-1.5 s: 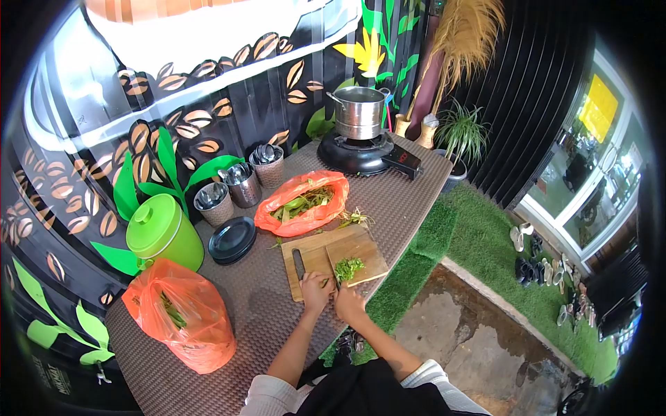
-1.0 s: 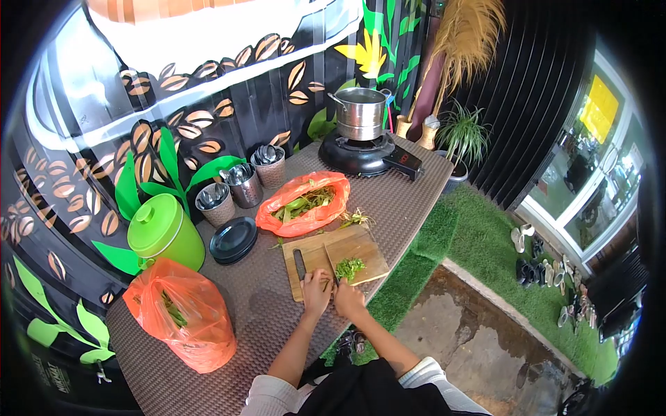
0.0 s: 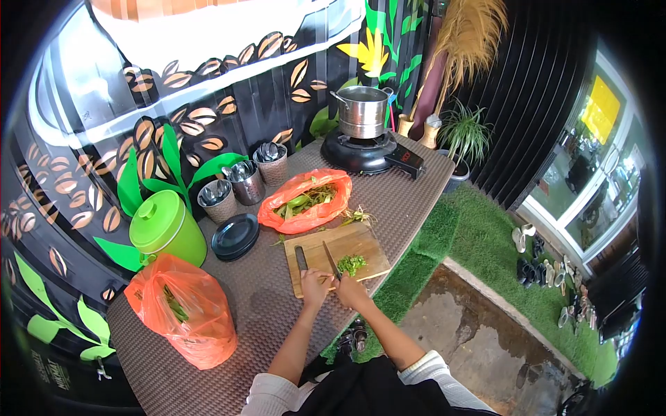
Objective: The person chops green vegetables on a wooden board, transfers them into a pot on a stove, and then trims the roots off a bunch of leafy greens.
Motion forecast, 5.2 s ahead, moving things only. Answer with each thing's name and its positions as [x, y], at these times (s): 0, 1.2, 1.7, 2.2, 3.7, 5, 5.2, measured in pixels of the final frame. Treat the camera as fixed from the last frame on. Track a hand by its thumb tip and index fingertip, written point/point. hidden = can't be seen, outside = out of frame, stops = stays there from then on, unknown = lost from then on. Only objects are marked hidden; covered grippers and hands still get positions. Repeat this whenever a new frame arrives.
kitchen knife with black handle: [332, 261] [329, 260] [329, 263] [329, 268] [337, 265] [351, 259] [351, 258]
left hand: [331, 276]/[328, 273] [328, 275]/[325, 271] [329, 276]/[326, 273] [327, 275]/[326, 274] [327, 257]/[330, 257] [351, 274]/[351, 255] [350, 271]/[350, 255]
right hand: [336, 279]/[344, 278] [334, 278]/[344, 277] [336, 282]/[344, 280] [333, 288]/[343, 285] [342, 284]/[347, 288] [361, 276]/[365, 279] [361, 274]/[364, 282]

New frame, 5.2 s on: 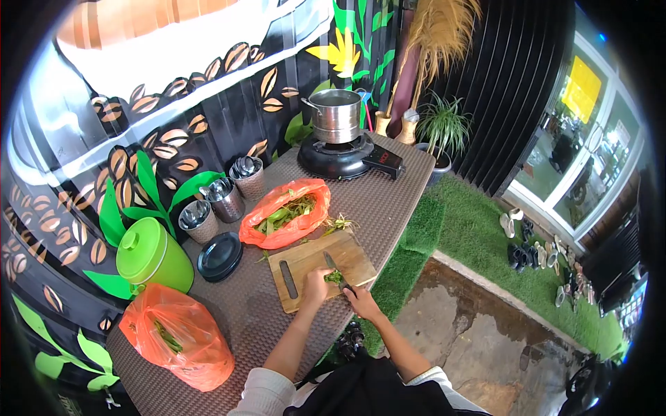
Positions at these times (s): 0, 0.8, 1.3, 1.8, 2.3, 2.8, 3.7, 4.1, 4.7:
kitchen knife with black handle: [335, 270] [350, 151] [352, 87] [351, 86] [352, 87] [350, 90] [338, 257] [331, 291] [333, 281]
chopped green vegetables: [334, 278] [348, 148] [351, 86] hidden hidden hidden [330, 258] stops
left hand: [336, 282]/[334, 267] [345, 161]/[339, 149] [341, 86]/[338, 81] [346, 91]/[342, 88] [346, 99]/[343, 98] [340, 96]/[337, 96] [293, 256]/[299, 259] [271, 262]/[285, 261] [282, 261]/[295, 264]
right hand: [347, 285]/[351, 292] [360, 159]/[366, 173] [356, 89]/[361, 94] [355, 89]/[358, 98] [357, 91]/[361, 99] [362, 103]/[366, 101] [357, 264]/[360, 261] [353, 293]/[357, 287] [354, 284]/[359, 280]

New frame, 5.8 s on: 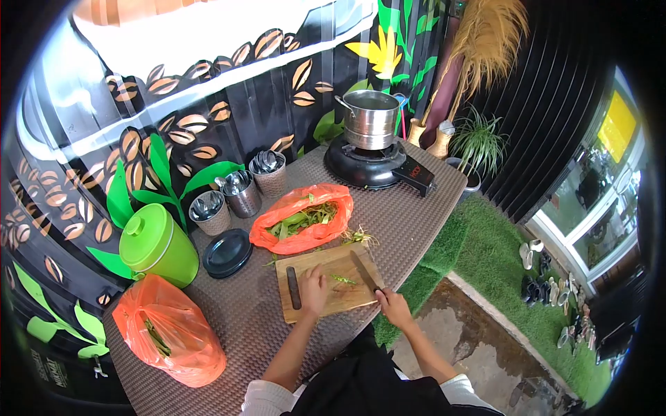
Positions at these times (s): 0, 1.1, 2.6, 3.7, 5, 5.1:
kitchen knife with black handle: [366, 276] [350, 286] [393, 96] [399, 103] [340, 187] [339, 182]
left hand: [320, 270]/[319, 269] [342, 283]/[343, 275] [381, 81]/[380, 77] [373, 89]/[373, 92] [319, 212]/[321, 202] [317, 207]/[319, 194]
right hand: [377, 293]/[381, 297] [360, 300]/[361, 315] [398, 94]/[400, 106] [408, 110]/[405, 121] [347, 196]/[340, 200] [348, 194]/[340, 197]

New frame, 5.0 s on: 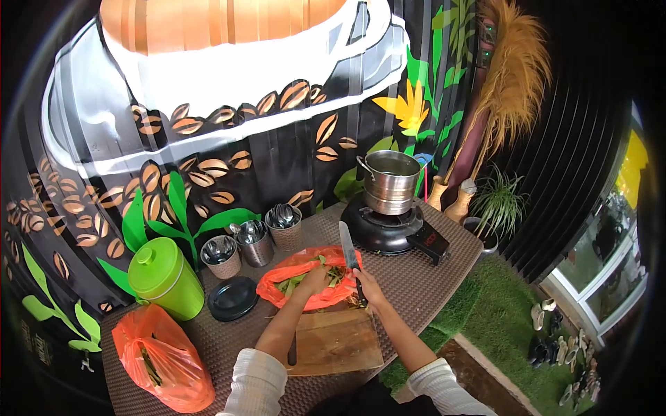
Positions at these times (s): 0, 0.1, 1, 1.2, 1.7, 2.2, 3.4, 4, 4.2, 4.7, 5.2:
kitchen knife with black handle: [350, 256] [349, 251] [343, 243] [345, 244] [346, 248] [357, 276] [371, 318] [378, 312] [377, 313] [375, 322] [372, 324]
bunch of leafy greens with roots: hidden hidden [322, 267] [322, 268] [313, 268] [312, 273] [365, 327] [372, 323] [372, 324] [367, 328] [361, 330]
left hand: [327, 276]/[330, 266] [326, 271]/[329, 258] [318, 263]/[318, 252] [318, 265]/[320, 256] [305, 253]/[303, 247] [300, 246]/[295, 239] [353, 294]/[354, 293] [362, 290]/[362, 288] [361, 292]/[361, 290] [360, 297]/[359, 295] [354, 298]/[353, 297]
right hand: [355, 267]/[348, 269] [356, 265]/[348, 266] [351, 258]/[343, 258] [352, 259]/[344, 260] [352, 264]/[342, 265] [362, 294]/[353, 294] [396, 340]/[399, 330] [401, 335]/[405, 331] [399, 338]/[402, 332] [392, 344]/[397, 339] [389, 348]/[395, 342]

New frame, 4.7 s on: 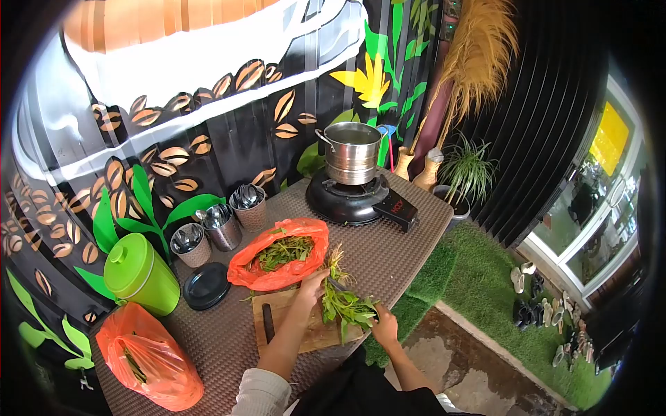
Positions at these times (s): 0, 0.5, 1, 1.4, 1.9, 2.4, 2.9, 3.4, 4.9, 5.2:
kitchen knife with black handle: [349, 292] [346, 295] [346, 296] [350, 294] [352, 290] [367, 289] [335, 299] [327, 281] [324, 252] [334, 266]
bunch of leafy greens with roots: [341, 300] [336, 302] [336, 306] [336, 306] [322, 311] [326, 313] [311, 314] [299, 313] [310, 307] [309, 303]
left hand: [329, 268]/[330, 267] [324, 270]/[324, 270] [325, 272]/[324, 274] [325, 275]/[326, 274] [308, 284]/[309, 281] [316, 281]/[318, 279] [313, 297]/[324, 289] [311, 295]/[325, 289] [305, 280]/[310, 276] [302, 272]/[306, 271]
right hand: [369, 313]/[374, 308] [366, 318]/[371, 311] [366, 317]/[371, 311] [367, 312]/[372, 307] [369, 294]/[375, 302] [379, 297]/[381, 309] [347, 313]/[348, 307] [340, 296]/[344, 279] [338, 267]/[337, 260] [349, 282]/[349, 274]

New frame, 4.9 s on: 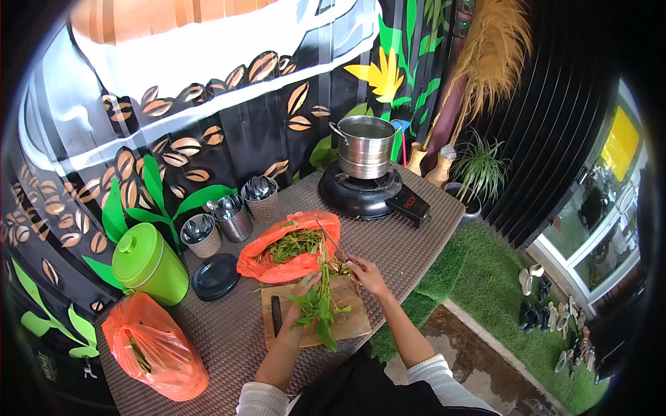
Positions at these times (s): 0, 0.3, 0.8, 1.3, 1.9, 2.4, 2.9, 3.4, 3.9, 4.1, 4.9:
kitchen knife with black handle: [335, 245] [345, 260] [363, 295] [368, 298] [347, 260] [352, 258] [331, 287] [333, 276] [332, 275] [347, 248] [353, 238]
bunch of leafy greens with roots: [319, 301] [318, 297] [330, 296] [332, 292] [339, 292] [342, 296] [341, 304] [341, 303] [340, 304] [330, 303] [323, 301]
left hand: [315, 273]/[321, 269] [313, 265]/[317, 264] [316, 262]/[317, 256] [317, 258]/[319, 257] [329, 257]/[332, 256] [330, 258]/[334, 256] [333, 259]/[336, 265] [341, 260]/[342, 268] [333, 266]/[339, 263] [321, 267]/[327, 264] [322, 263]/[324, 262]
right hand: [349, 261]/[348, 254] [360, 276]/[360, 268] [386, 304]/[391, 294] [382, 305]/[386, 297] [348, 284]/[353, 278] [350, 287]/[359, 280] [353, 298]/[356, 284] [352, 292]/[353, 275] [351, 288]/[351, 272] [357, 263]/[355, 259] [364, 258]/[363, 265]

